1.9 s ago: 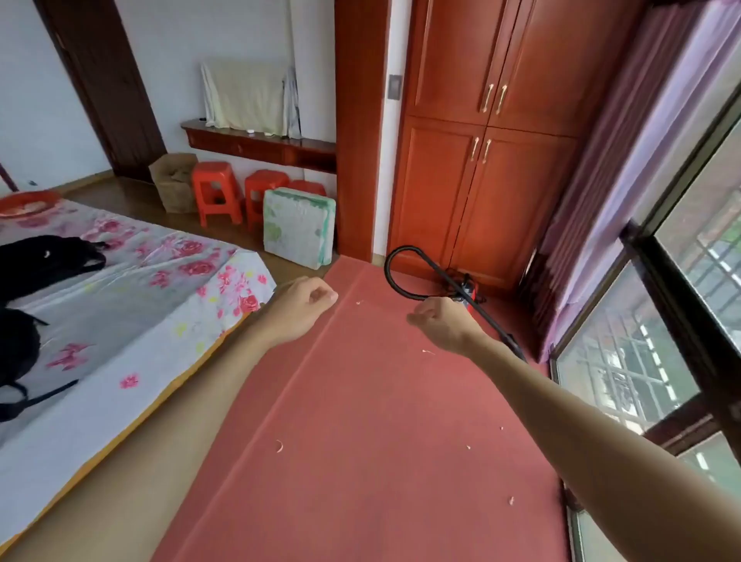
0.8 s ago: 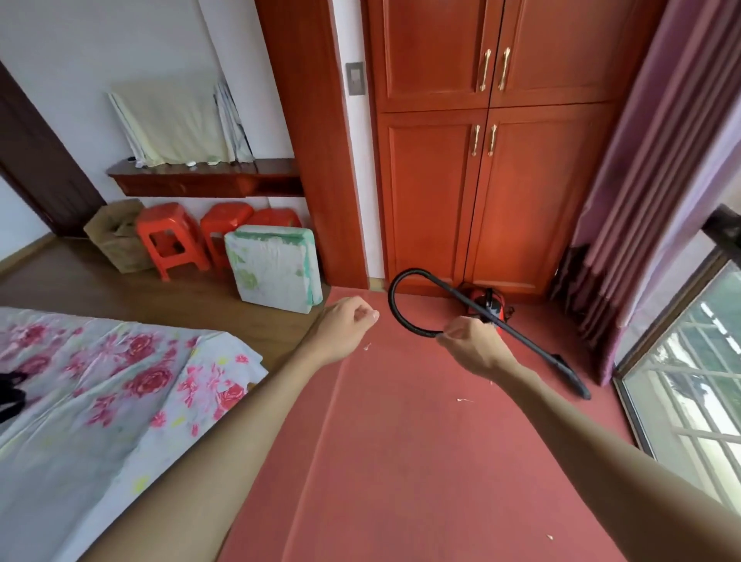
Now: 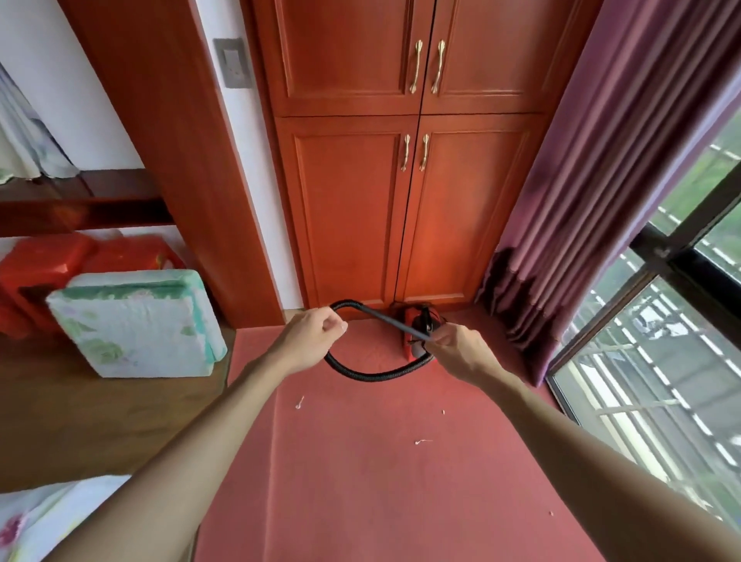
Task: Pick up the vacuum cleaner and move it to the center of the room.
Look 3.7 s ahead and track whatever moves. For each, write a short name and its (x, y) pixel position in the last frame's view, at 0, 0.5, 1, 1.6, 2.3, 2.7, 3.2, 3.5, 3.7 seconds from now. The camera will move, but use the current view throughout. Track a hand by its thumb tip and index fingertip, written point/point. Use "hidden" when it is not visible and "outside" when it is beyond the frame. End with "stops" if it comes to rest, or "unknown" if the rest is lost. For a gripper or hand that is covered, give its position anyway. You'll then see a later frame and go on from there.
black power cord with plug: (439, 315) (439, 315) (439, 315) (439, 315) (439, 315) (439, 315) (439, 315) (441, 325) (445, 330)
left hand: (344, 322)/(344, 328) (380, 258)/(378, 266) (424, 220)/(423, 227) (437, 232)/(437, 237) (428, 301)/(430, 302) (427, 305)/(431, 304) (424, 316)/(431, 318) stops
right hand: (431, 345)/(432, 353) (449, 284)/(452, 294) (489, 257)/(489, 267) (491, 248)/(495, 251) (457, 318)/(462, 317) (449, 320)/(449, 322) (436, 311)/(436, 330) (438, 325)/(435, 329) (442, 329)/(441, 333)

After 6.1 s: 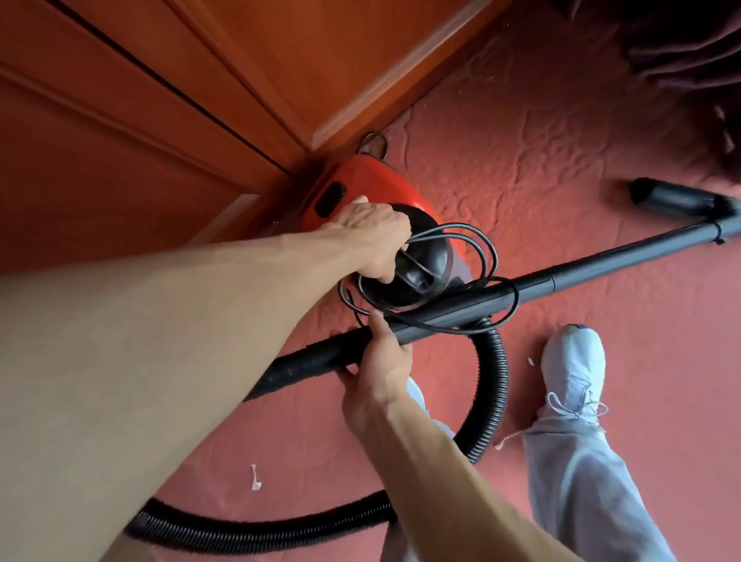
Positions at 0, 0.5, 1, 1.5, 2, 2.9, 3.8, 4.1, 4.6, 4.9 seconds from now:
red and black vacuum cleaner body: (376, 220) (321, 253) outside hidden hidden hidden hidden hidden outside outside
black vacuum wand with hose: (475, 306) (634, 463) hidden hidden hidden hidden hidden hidden hidden hidden
black power cord with plug: (446, 272) (503, 330) outside hidden hidden hidden hidden hidden hidden outside
left hand: (380, 279)/(392, 251) (371, 401)/(354, 357) unknown
right hand: (366, 309)/(367, 319) (567, 512)/outside unknown

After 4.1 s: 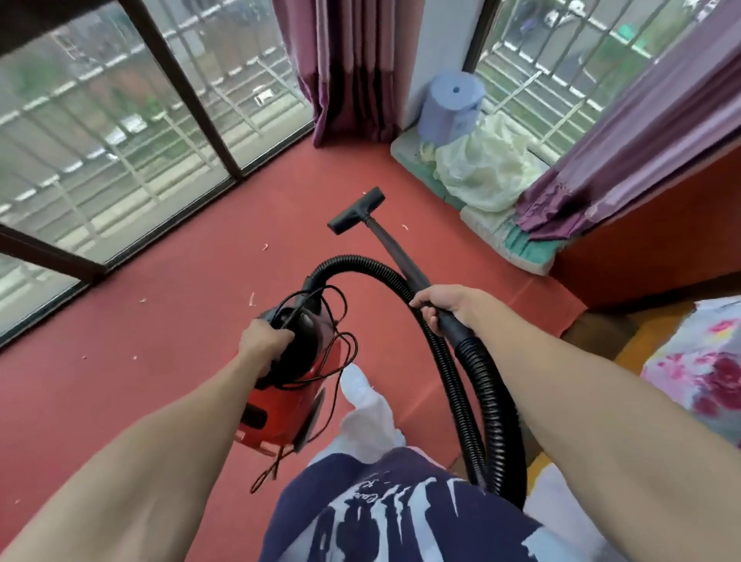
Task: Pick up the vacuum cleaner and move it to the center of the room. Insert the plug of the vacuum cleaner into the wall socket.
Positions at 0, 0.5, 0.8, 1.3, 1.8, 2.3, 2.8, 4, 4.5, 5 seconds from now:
red and black vacuum cleaner body: (287, 373) (329, 342) (375, 354) (382, 347) stops
black vacuum wand with hose: (419, 284) (424, 238) (421, 264) (396, 287) (401, 280) (406, 256) stops
black power cord with plug: (322, 336) (356, 287) (385, 305) (384, 319) (390, 329) (393, 330) (406, 344) (515, 221) (536, 206) (625, 230)
left hand: (288, 338)/(279, 339) (348, 290)/(344, 305) (384, 313)/(384, 319) (383, 320)/(384, 324) (376, 330)/(387, 331) (375, 333)/(380, 341) (403, 326)/(407, 326) (478, 328)/(485, 319) (539, 258)/(531, 262) (573, 234)/(581, 252)
right hand: (411, 307)/(422, 305) (429, 264)/(434, 261) (434, 296)/(439, 295) (410, 316)/(413, 314) (427, 310)/(430, 303) (438, 313)/(436, 297) (409, 343)/(409, 350) (537, 202)/(553, 227) unknown

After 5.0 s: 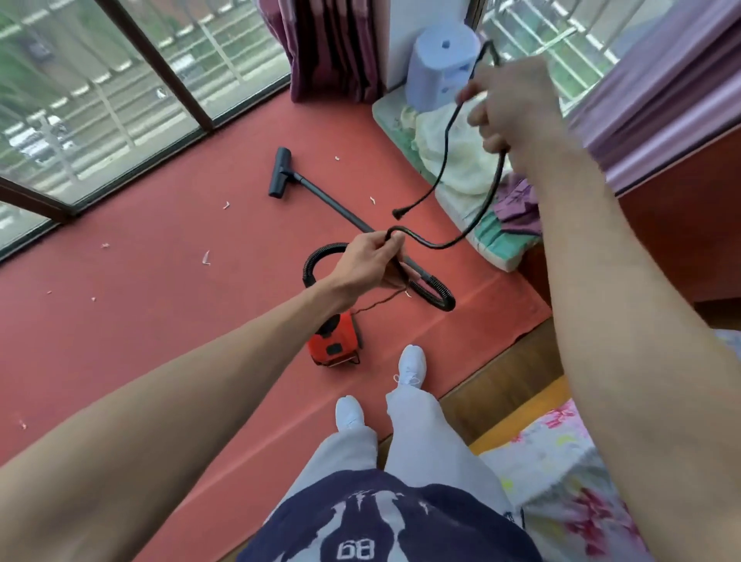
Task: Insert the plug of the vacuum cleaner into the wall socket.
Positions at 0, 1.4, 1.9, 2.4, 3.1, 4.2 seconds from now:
red and black vacuum cleaner body: (332, 333) (329, 323) hidden hidden (341, 310) (341, 310)
black power cord with plug: (452, 238) (391, 341) hidden hidden (425, 336) (596, 405)
left hand: (401, 234)/(403, 258) (325, 312)/(323, 316) unknown
right hand: (484, 96)/(469, 111) (396, 353)/(391, 362) unknown

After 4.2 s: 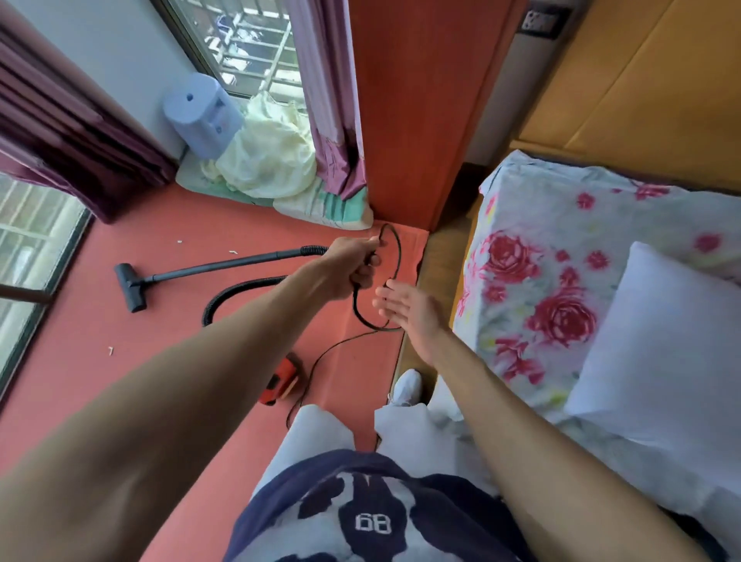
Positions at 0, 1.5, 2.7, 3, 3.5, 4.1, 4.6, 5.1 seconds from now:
black power cord with plug: (376, 284) (528, 110) (493, 88) (491, 90) (494, 88) (500, 71) (305, 331) (305, 331)
left hand: (377, 246)/(384, 248) (571, 11)/(578, 19) (512, 60)/(523, 48) (513, 58)/(523, 59) (512, 54)/(520, 59) (519, 43)/(531, 45) (510, 113)/(515, 114) (307, 227)/(305, 229)
right hand: (392, 288)/(380, 290) (572, 29)/(570, 19) (532, 29)/(520, 33) (530, 30)/(520, 29) (535, 25)/(525, 29) (536, 14)/(526, 27) (520, 84)/(512, 86) (381, 197)/(373, 191)

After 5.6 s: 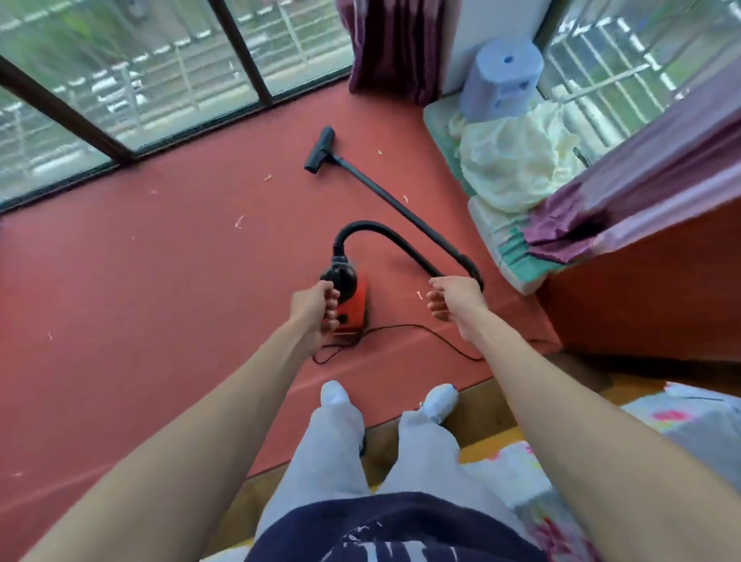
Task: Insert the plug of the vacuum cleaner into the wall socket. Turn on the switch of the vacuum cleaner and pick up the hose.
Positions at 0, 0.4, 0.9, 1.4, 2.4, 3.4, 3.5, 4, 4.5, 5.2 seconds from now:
red and black vacuum cleaner body: (345, 298) (345, 298) (337, 295) (351, 333) (337, 312) stops
left hand: (334, 288)/(335, 296) (282, 300)/(282, 305) (308, 322)/(309, 325) (326, 331)/(326, 335) (333, 302)/(335, 301) (339, 309)/(330, 305) (338, 307)/(329, 303) (330, 303)/(328, 304) (326, 263)/(328, 270) (347, 218)/(352, 225)
right hand: (435, 288)/(429, 286) (322, 307)/(315, 309) (334, 294)/(334, 297) (346, 337)/(350, 344) (329, 311)/(329, 310) (339, 333)/(342, 337) (340, 334)/(342, 336) (347, 322)/(350, 332) (361, 262)/(353, 266) (403, 239)/(394, 242)

